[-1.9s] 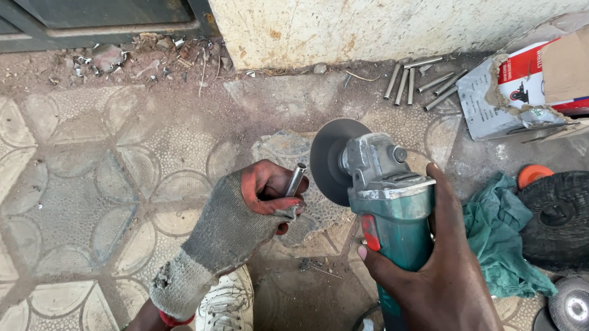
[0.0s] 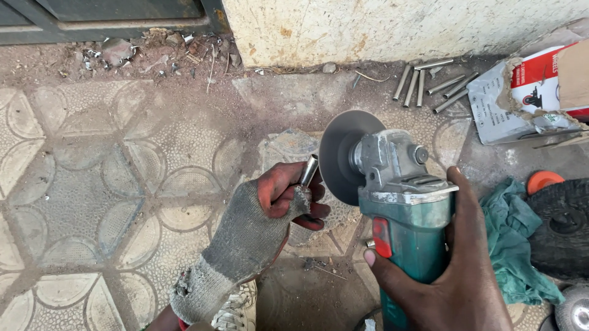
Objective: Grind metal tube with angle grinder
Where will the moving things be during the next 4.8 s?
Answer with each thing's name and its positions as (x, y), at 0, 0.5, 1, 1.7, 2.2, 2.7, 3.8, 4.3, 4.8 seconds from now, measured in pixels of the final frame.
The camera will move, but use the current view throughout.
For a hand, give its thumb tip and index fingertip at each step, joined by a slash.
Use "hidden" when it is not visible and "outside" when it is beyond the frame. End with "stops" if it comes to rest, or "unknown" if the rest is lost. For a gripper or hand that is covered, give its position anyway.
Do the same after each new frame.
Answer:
teal angle grinder: (405, 216) (403, 215) (399, 217) (439, 189) (427, 202) (443, 205) (393, 234) (393, 235) hidden
short metal tube: (307, 175) (299, 176) (293, 169) (288, 95) (306, 128) (329, 165) (307, 154) (305, 150) (304, 149)
left hand: (292, 208)/(327, 188) (304, 213)/(305, 218) (272, 176)/(285, 177) (270, 102)/(295, 86) (286, 137)/(289, 85) (320, 185)/(337, 142) (305, 156)/(311, 146) (293, 152)/(310, 141) (282, 156)/(308, 137)
right hand: (373, 256)/(453, 168) (367, 261)/(450, 170) (366, 261)/(452, 170) (372, 252)/(456, 165) (390, 240)/(472, 162) (406, 247)/(485, 173) (368, 275)/(439, 190) (362, 281)/(432, 188) unknown

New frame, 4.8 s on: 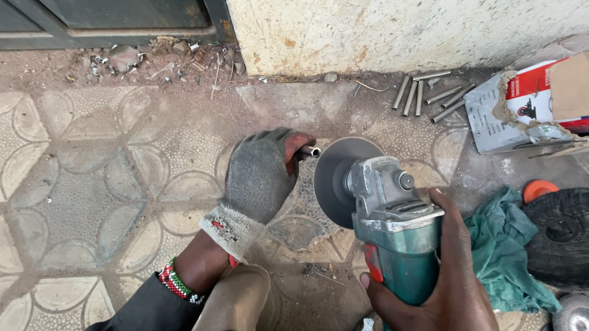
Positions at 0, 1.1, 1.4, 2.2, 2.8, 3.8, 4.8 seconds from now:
teal angle grinder: hidden hidden hidden (396, 236) (386, 238) (383, 241) (386, 245)
short metal tube: (309, 151) (302, 155) (302, 148) (296, 159) (290, 160) (291, 155) (294, 166)
left hand: (288, 157)/(313, 139) (289, 156)/(304, 144) (296, 153)/(301, 142) (287, 158)/(299, 143) (284, 155)/(294, 146) (282, 159)/(294, 148) (279, 161)/(293, 152)

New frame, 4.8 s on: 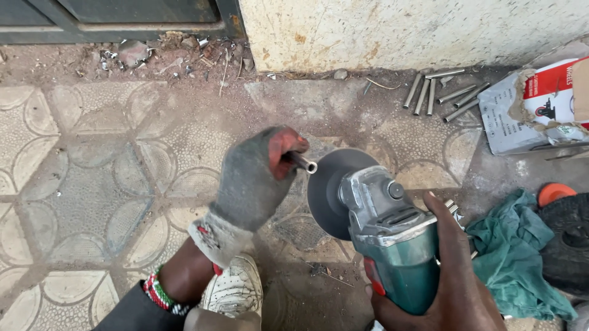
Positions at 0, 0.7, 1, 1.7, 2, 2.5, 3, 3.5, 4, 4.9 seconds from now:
teal angle grinder: (396, 246) (402, 239) (399, 244) (398, 244) (390, 249) (390, 254) (391, 245) (387, 248) (413, 234) (423, 218)
short metal tube: (303, 163) (300, 152) (298, 158) (298, 154) (292, 157) (290, 160) (292, 161) (295, 159) (302, 169) (332, 198)
left hand: (287, 158)/(301, 148) (287, 154)/(299, 152) (285, 162)/(264, 151) (293, 157)/(302, 144) (272, 157)/(272, 162) (279, 157)/(274, 166) (282, 161)/(297, 145) (284, 163)/(300, 141) (301, 181)/(316, 176) (328, 224)/(356, 208)
right hand: (374, 290)/(431, 193) (377, 294)/(436, 191) (380, 292)/(436, 192) (371, 290)/(431, 191) (366, 288)/(416, 190) (365, 289)/(410, 190) (372, 293)/(423, 190) (365, 289)/(414, 192) (386, 285)/(452, 192) (389, 256)/(454, 176)

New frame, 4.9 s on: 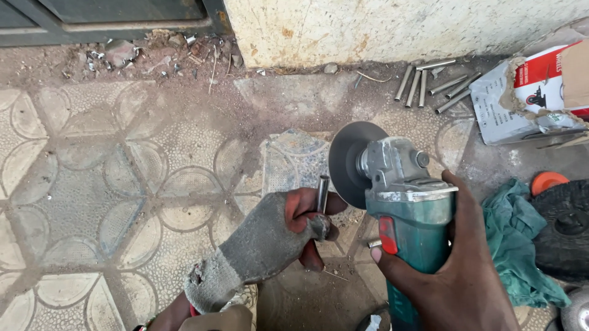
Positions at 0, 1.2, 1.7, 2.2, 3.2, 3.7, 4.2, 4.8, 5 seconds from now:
teal angle grinder: (411, 213) (407, 216) (382, 218) (388, 216) (381, 212) (383, 220) (383, 216) (452, 216) (489, 215)
short metal tube: (322, 197) (310, 190) (299, 202) (306, 194) (301, 191) (300, 197) (299, 199) (305, 202) (355, 178)
left hand: (317, 222)/(347, 206) (323, 203)/(292, 209) (318, 209)/(317, 203) (310, 208)/(323, 194) (315, 201)/(303, 204) (312, 203)/(272, 208) (313, 206)/(291, 206) (317, 205)/(328, 204) (359, 205)/(357, 208)
right hand: (379, 253)/(442, 170) (372, 254)/(445, 170) (350, 264)/(426, 175) (357, 257)/(435, 170) (348, 257)/(440, 167) (348, 255)/(439, 165) (354, 254)/(441, 170) (406, 247)/(497, 170) (426, 246)/(523, 172)

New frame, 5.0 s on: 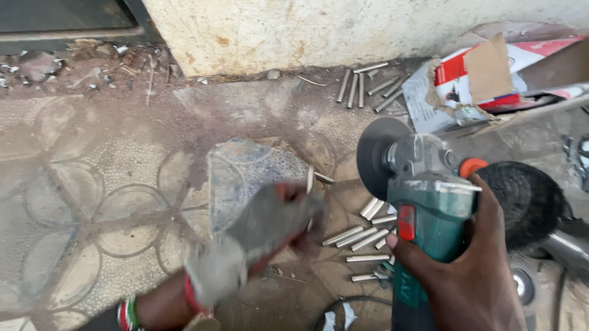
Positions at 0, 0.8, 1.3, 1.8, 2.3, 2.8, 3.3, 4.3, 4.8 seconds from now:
teal angle grinder: (430, 207) (430, 193) (431, 193) (426, 196) (428, 194) (396, 194) (376, 195) (291, 172) (264, 164)
short metal tube: (310, 182) (355, 63) stops
short metal tube: (370, 240) (370, 240) (370, 240) (363, 224) (401, 170) (326, 180) (267, 163) (259, 169) (259, 169)
left hand: (316, 209)/(314, 212) (327, 264)/(345, 237) (313, 234)/(334, 216) (309, 234)/(323, 220) (277, 217)/(306, 198) (259, 220)/(293, 188) (252, 183)/(252, 155) (241, 240)/(297, 211) (227, 231)/(278, 216)
right hand: (379, 242)/(455, 165) (378, 226)/(464, 151) (389, 230)/(469, 164) (383, 227)/(459, 159) (385, 228)/(460, 159) (364, 229)/(428, 161) (342, 221)/(399, 167) unknown

